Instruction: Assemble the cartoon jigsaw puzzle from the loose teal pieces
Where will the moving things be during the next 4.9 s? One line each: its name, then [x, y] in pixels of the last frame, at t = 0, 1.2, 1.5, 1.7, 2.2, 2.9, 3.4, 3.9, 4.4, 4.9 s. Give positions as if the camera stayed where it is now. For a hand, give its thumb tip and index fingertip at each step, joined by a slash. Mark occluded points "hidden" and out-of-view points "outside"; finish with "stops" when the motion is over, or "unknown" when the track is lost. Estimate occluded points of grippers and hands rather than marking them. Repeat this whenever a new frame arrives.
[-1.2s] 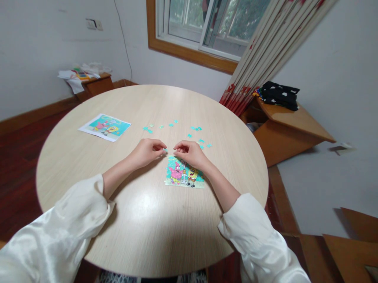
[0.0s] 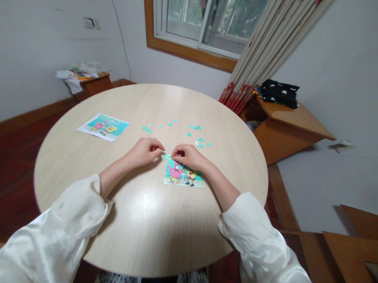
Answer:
teal puzzle piece with yellow markings: [161, 126] [161, 126] [161, 126] [161, 126] [161, 126] hidden hidden [158, 134] [168, 141] [172, 147]
left hand: [160, 151]/[165, 154] [157, 147]/[161, 150] [155, 145]/[159, 148] [141, 134]/[146, 133] [141, 133]/[147, 130] [159, 134]/[159, 139] [156, 136]/[157, 137] [154, 135]/[158, 136] [165, 141]/[166, 142] [169, 146]/[170, 146]
right hand: [173, 159]/[173, 160] [212, 140]/[208, 140] [197, 144]/[196, 139] [196, 144]/[195, 141] [197, 144]/[195, 141] [197, 144]/[194, 141] [197, 144]/[195, 141] [197, 144]/[194, 141] [195, 140]/[192, 139] [174, 148]/[170, 146]

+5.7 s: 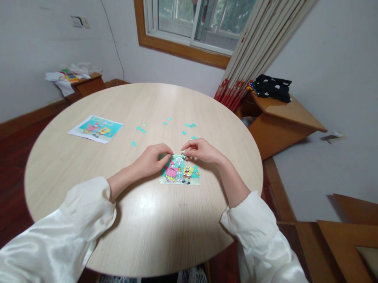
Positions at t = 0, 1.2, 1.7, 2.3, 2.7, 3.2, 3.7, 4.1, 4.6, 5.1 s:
teal puzzle piece with yellow markings: [181, 154] [186, 160] [185, 161] [185, 161] [185, 161] [185, 161] [185, 161] [186, 157] stops
left hand: [169, 156]/[174, 158] [177, 170]/[183, 168] stops
right hand: [182, 155]/[182, 153] [188, 163]/[190, 161] [187, 162]/[191, 162] [186, 164]/[191, 162] [186, 163]/[190, 162] [186, 163]/[190, 162] [187, 166]/[189, 162] [187, 159]/[190, 158] [186, 158]/[186, 159] [187, 157]/[185, 159]

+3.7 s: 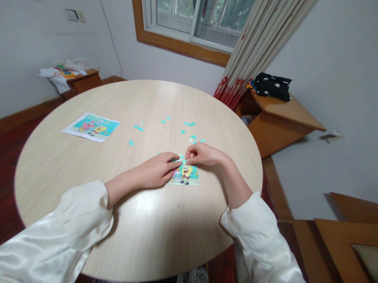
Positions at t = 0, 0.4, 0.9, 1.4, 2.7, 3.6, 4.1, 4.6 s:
right hand: [186, 165]/[188, 162] [186, 159]/[190, 158] [185, 157]/[185, 159] [186, 156]/[184, 158] [184, 157]/[185, 159] [193, 142]/[194, 143] [202, 138]/[197, 139] [202, 137]/[195, 138]

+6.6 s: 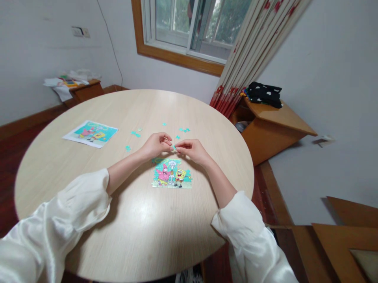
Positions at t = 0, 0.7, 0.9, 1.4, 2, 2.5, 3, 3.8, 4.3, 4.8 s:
small teal puzzle piece: [173, 147] [177, 159] [179, 162] [178, 164] [179, 164] [179, 163] [179, 165] [179, 166] [171, 166] [171, 166]
left hand: [171, 148]/[172, 142] [157, 160]/[165, 161] [159, 165]/[170, 167] [163, 171]/[175, 172] [163, 172]/[175, 171] [164, 172]/[174, 171] [164, 172]/[175, 171] [166, 173]/[178, 168] [171, 173]/[179, 167] [173, 180]/[178, 170]
right hand: [175, 149]/[174, 149] [179, 158]/[179, 158] [180, 162]/[181, 163] [183, 164]/[181, 165] [183, 164]/[181, 166] [181, 164]/[178, 164] [179, 168]/[182, 166] [180, 168]/[184, 166] [194, 142]/[195, 143] [188, 146]/[185, 145]

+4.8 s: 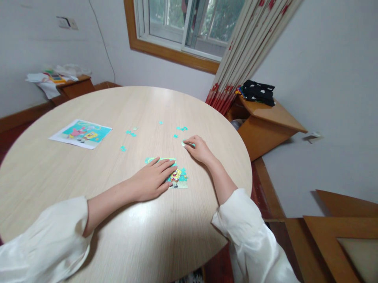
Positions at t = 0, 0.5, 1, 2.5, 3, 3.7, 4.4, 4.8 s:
plain teal puzzle piece: [123, 149] [123, 149] [123, 149] [123, 149] [123, 149] [123, 149] [134, 143] [158, 159]
plain teal puzzle piece: [185, 128] [185, 128] [185, 128] [194, 133] [173, 146] [172, 152] stops
left hand: [171, 181]/[177, 170] [160, 161]/[165, 163] [153, 153]/[161, 149] [150, 159]/[162, 155] [154, 155]/[160, 153] [126, 149]/[120, 144] [138, 144]/[131, 145] [161, 155]/[159, 160]
right hand: [186, 146]/[183, 144] [203, 140]/[198, 139] [194, 133]/[189, 130] [193, 134]/[192, 126] [173, 145]/[174, 143] [171, 149]/[173, 150] [171, 147]/[168, 146] [158, 159]/[159, 157]

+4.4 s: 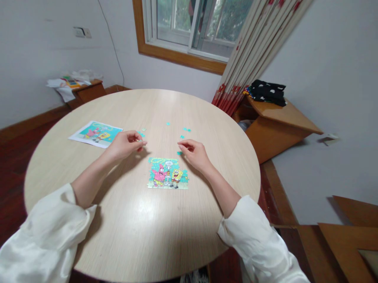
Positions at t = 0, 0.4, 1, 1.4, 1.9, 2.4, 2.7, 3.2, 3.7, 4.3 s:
plain teal puzzle piece: [144, 142] [167, 158] [177, 163] [179, 166] stops
left hand: [147, 144]/[141, 144] [169, 155]/[167, 159] [173, 169]/[176, 173] [171, 176]/[179, 176] [174, 178]/[181, 171] [175, 177]/[180, 173] [175, 177]/[180, 172] [175, 176]/[180, 172] [162, 163]/[170, 165] [170, 173]/[179, 173]
right hand: [179, 147]/[175, 146] [167, 158]/[167, 157] [179, 163]/[179, 167] [179, 165]/[179, 169] [179, 165]/[180, 165] [179, 161]/[182, 161] [186, 148]/[186, 150] [179, 154]/[177, 153] [181, 147]/[181, 152] [179, 155]/[179, 152]

